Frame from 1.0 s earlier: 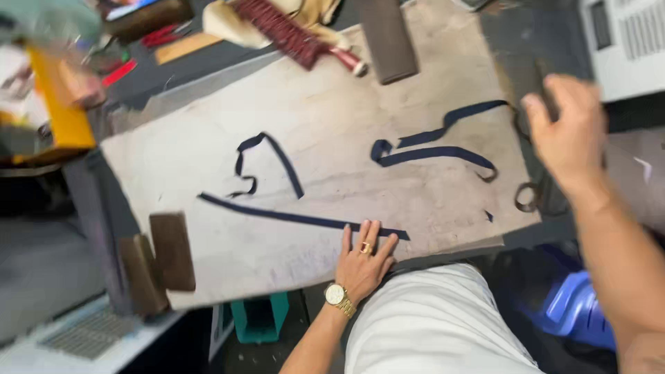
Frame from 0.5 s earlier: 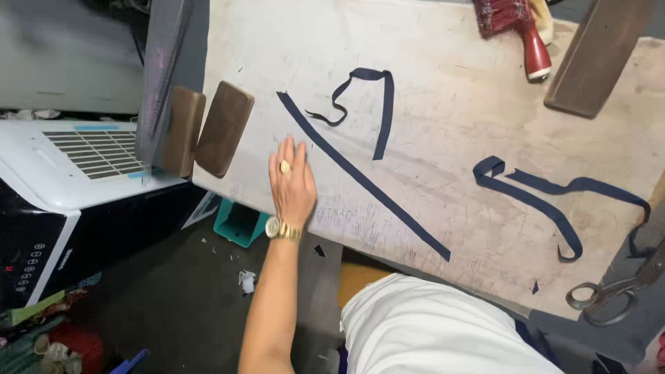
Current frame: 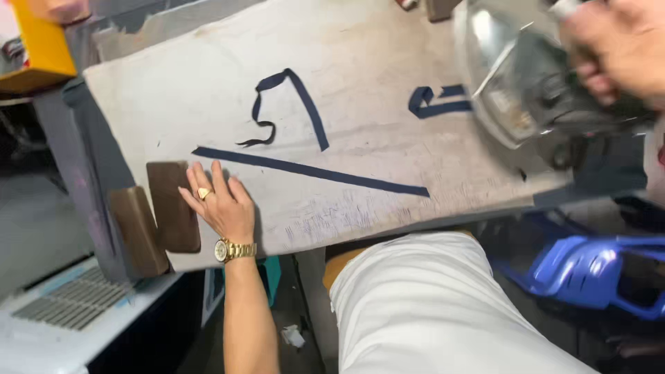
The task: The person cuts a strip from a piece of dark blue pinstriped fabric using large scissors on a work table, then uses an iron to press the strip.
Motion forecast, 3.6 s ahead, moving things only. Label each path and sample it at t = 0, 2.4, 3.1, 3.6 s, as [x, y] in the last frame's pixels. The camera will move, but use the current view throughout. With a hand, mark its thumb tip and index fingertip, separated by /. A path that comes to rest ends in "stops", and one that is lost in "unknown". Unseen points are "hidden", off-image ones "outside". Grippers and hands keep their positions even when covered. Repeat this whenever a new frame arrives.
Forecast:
steam iron with black handle: [540, 78] [406, 153] [337, 159] [213, 138]
flat rectangular metal weight: [173, 206] hidden [178, 185] [175, 189]
right hand: [570, 9]/[577, 38] [363, 168]/[376, 152] [300, 182]/[337, 168] [173, 156]/[209, 146]

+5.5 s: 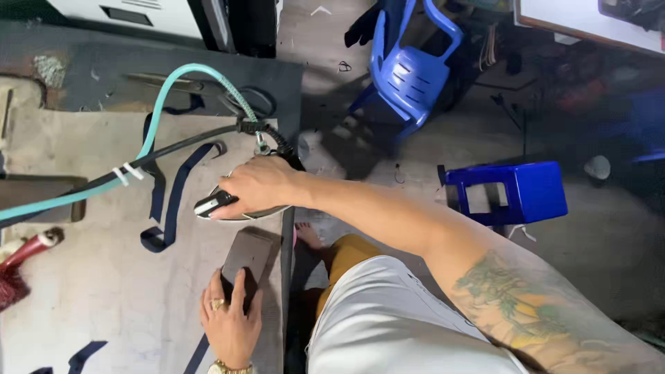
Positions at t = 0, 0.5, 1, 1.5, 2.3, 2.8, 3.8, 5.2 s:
steam iron with black handle: [249, 194] [244, 190] [248, 211] [242, 207] [219, 280] [187, 346] outside [238, 193]
navy fabric strip: [178, 189] [178, 189] [178, 189] [178, 193] outside outside [211, 325] [211, 325]
flat rectangular metal weight: [247, 267] [128, 329] [128, 329] [128, 329] [128, 329] [128, 329] [128, 329] [102, 293]
right hand: [214, 219]/[240, 189] [207, 220]/[235, 191] [219, 249]/[244, 217] [228, 248]/[253, 212] [219, 302]/[220, 274] outside/[195, 355] outside [212, 236]/[230, 197]

